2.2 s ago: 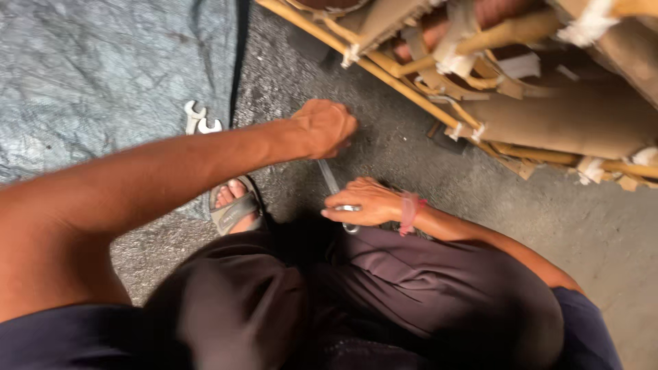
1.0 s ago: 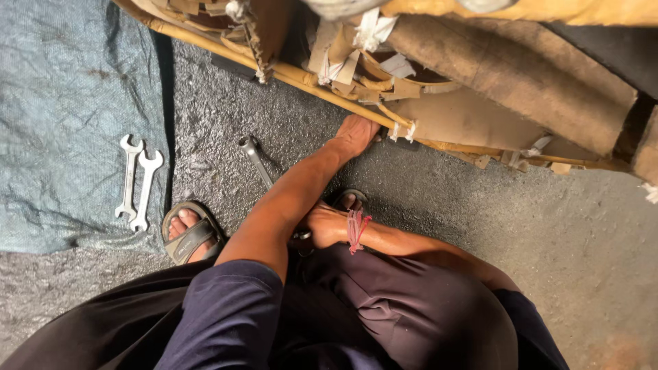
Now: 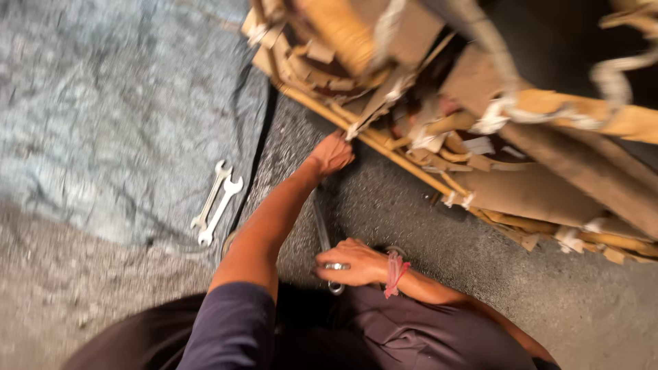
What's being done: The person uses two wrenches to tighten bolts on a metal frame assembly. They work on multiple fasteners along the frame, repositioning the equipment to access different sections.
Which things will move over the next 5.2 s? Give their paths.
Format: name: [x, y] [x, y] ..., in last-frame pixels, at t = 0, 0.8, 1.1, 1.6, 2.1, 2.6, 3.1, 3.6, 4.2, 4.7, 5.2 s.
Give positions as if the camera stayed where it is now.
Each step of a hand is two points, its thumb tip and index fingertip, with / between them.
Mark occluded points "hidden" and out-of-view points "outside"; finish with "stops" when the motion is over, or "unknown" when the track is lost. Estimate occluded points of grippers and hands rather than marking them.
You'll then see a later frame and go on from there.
long ring spanner: [323, 231] [313, 217] [299, 221] [355, 349] outside outside outside outside outside outside outside
open-ended spanner: [335, 266] [306, 256] [289, 252] outside outside outside outside outside outside outside outside
green pipe wrench: hidden outside outside outside [515, 95] hidden [151, 213] [215, 197] stops
left hand: [354, 158]/[339, 156] [292, 177]/[291, 172] [270, 227]/[270, 218] [345, 285]/[346, 275] [601, 179]/[617, 170] unknown
right hand: [323, 276]/[327, 271] [285, 257]/[295, 262] [269, 268]/[270, 267] outside outside outside outside outside unknown

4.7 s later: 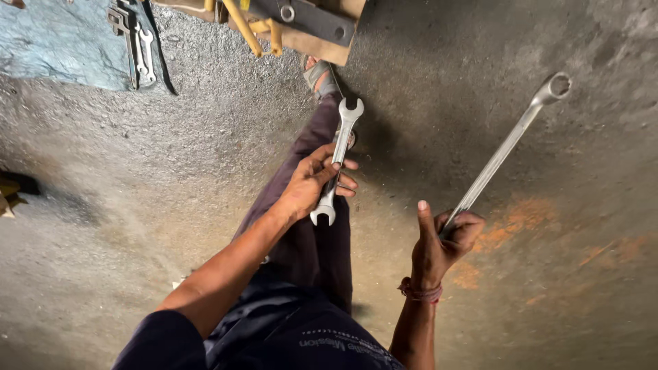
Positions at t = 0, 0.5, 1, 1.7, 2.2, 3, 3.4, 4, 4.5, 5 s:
long ring spanner: [496, 164] [469, 110] outside [444, 19] [419, 63] [410, 45] [415, 38] [423, 36] outside outside
open-ended spanner: [337, 162] [355, 120] [369, 132] [379, 126] [374, 117] [375, 121] [374, 115] [380, 105] [394, 106] [436, 139]
left hand: [337, 163]/[346, 147] [349, 111]/[347, 95] [340, 91]/[347, 95] [314, 104]/[319, 102] [322, 102]/[325, 102] [323, 102]/[328, 99] [325, 97]/[329, 97] [331, 83]/[334, 85] [344, 61]/[342, 64] [410, 116]/[411, 104]
right hand: [429, 208]/[457, 223] [445, 161]/[470, 155] [515, 61]/[530, 84] outside/[505, 40] [447, 50]/[481, 69] [420, 26]/[433, 49] [432, 16]/[438, 40] [447, 29]/[460, 44] [478, 4]/outside outside

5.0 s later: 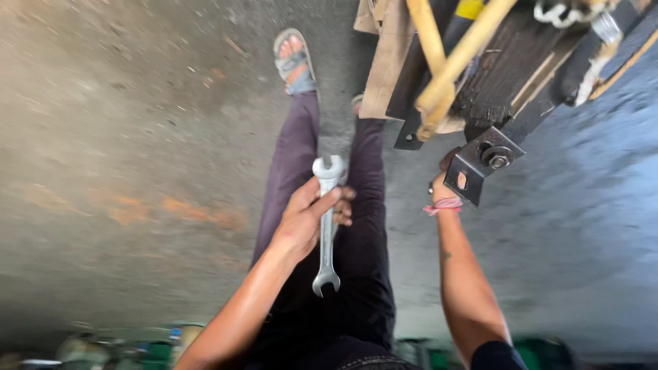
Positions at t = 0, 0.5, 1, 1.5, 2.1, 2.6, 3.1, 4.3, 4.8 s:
long ring spanner: [432, 188] [492, 183] [514, 190] [495, 202] hidden hidden [383, 166] [387, 158] [380, 171]
open-ended spanner: [327, 226] [319, 224] [374, 162] [442, 169] [441, 129] [349, 199] [345, 181] [334, 181] [332, 181]
left hand: [338, 194]/[345, 182] [294, 260]/[298, 230] [376, 184]/[368, 153] [422, 208]/[428, 158] [442, 168]/[428, 124] [383, 121]/[372, 101] [352, 115]/[344, 105] [336, 113]/[331, 106] [335, 114]/[328, 104]
right hand: [448, 159]/[448, 161] [546, 160]/[519, 163] [558, 166]/[534, 178] [520, 173]/[525, 179] [505, 167]/[493, 161] [437, 149]/[421, 170] [403, 179]/[380, 204] [408, 158]/[385, 178] [399, 178]/[375, 199]

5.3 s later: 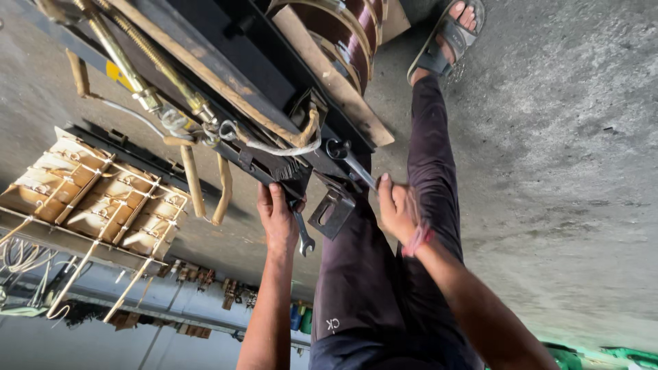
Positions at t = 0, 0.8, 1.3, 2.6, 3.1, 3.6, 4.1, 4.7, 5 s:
long ring spanner: [368, 180] [375, 161] [366, 188] [460, 194] [364, 225] [329, 218] [345, 212] [352, 236] [342, 240]
open-ended spanner: [300, 222] [300, 222] [301, 221] [297, 183] [338, 219] [385, 222] [406, 237] [429, 253] [488, 217]
left hand: [272, 183]/[280, 172] [273, 183]/[281, 172] [274, 181]/[283, 171] [298, 182]/[304, 175] [325, 202]/[345, 202] [327, 200]/[307, 188] [329, 149]/[308, 130] [340, 157]/[320, 126] [332, 152]/[334, 134]
right hand: [386, 173]/[385, 194] [393, 159]/[391, 176] [390, 185]/[382, 210] [460, 201]/[463, 210] [383, 246]/[396, 224] [381, 251]/[381, 227] [412, 259]/[414, 244] [426, 244]/[426, 235] [460, 242]/[467, 237]

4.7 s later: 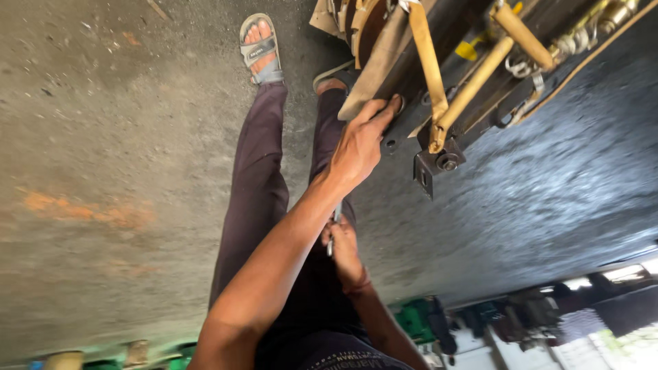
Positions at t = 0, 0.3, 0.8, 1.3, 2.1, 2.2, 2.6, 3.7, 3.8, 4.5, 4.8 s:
long ring spanner: [338, 206] [320, 208] [317, 193] [290, 166] [288, 169] [280, 167] [273, 165] [282, 167] [282, 168] [281, 171] [280, 175]
open-ended spanner: [332, 234] [383, 211] [410, 208] [371, 209] [353, 157] [364, 154] [357, 192] [376, 203] [368, 205] [370, 138] [398, 91]
left hand: [374, 129]/[399, 96] [376, 120]/[370, 104] [333, 103]/[313, 78] [291, 98]/[270, 75] [286, 103]/[263, 79] [277, 104]/[254, 80] [267, 102]/[248, 79] [275, 109]/[258, 92] [274, 110]/[257, 93] [270, 112]/[254, 95] [270, 111]/[255, 99]
right hand: [335, 226]/[327, 220] [362, 226]/[357, 224] [401, 227]/[397, 238] [383, 247]/[378, 228] [360, 183]/[365, 179] [372, 170]/[377, 165] [376, 222]/[364, 210] [385, 203]/[378, 228] [376, 206]/[372, 232] [372, 153]/[379, 149] [416, 98]/[418, 97]

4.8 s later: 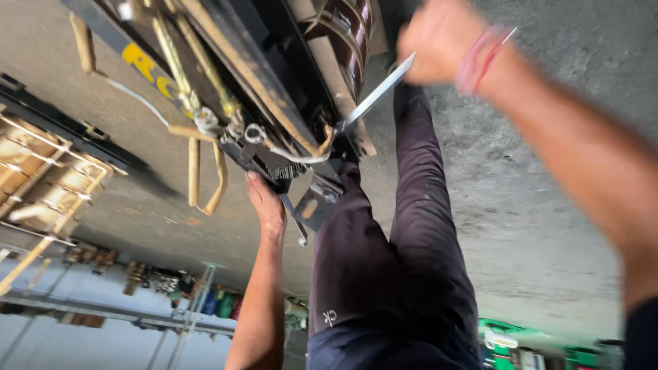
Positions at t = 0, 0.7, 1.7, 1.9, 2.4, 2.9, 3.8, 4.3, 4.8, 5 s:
open-ended spanner: [382, 89] [375, 213] [361, 205] [356, 200] [367, 132] [446, 137] [365, 133] [376, 171] [381, 172] [367, 191]
left hand: [251, 173]/[262, 160] [244, 176]/[254, 160] [238, 179]/[251, 163] [238, 181]/[248, 164] [249, 175]/[255, 158] [261, 163]/[265, 145] [246, 175]/[257, 160] [259, 167]/[263, 148] [251, 173]/[259, 156] [244, 175]/[254, 158]
right hand: [413, 84]/[424, 76] [380, 203]/[390, 242] [357, 198]/[377, 225] [356, 184]/[380, 210] [376, 137]/[414, 106] [447, 146]/[468, 181] [371, 141]/[402, 121] [398, 193]/[400, 172] [378, 189]/[395, 183] [368, 199]/[381, 211]

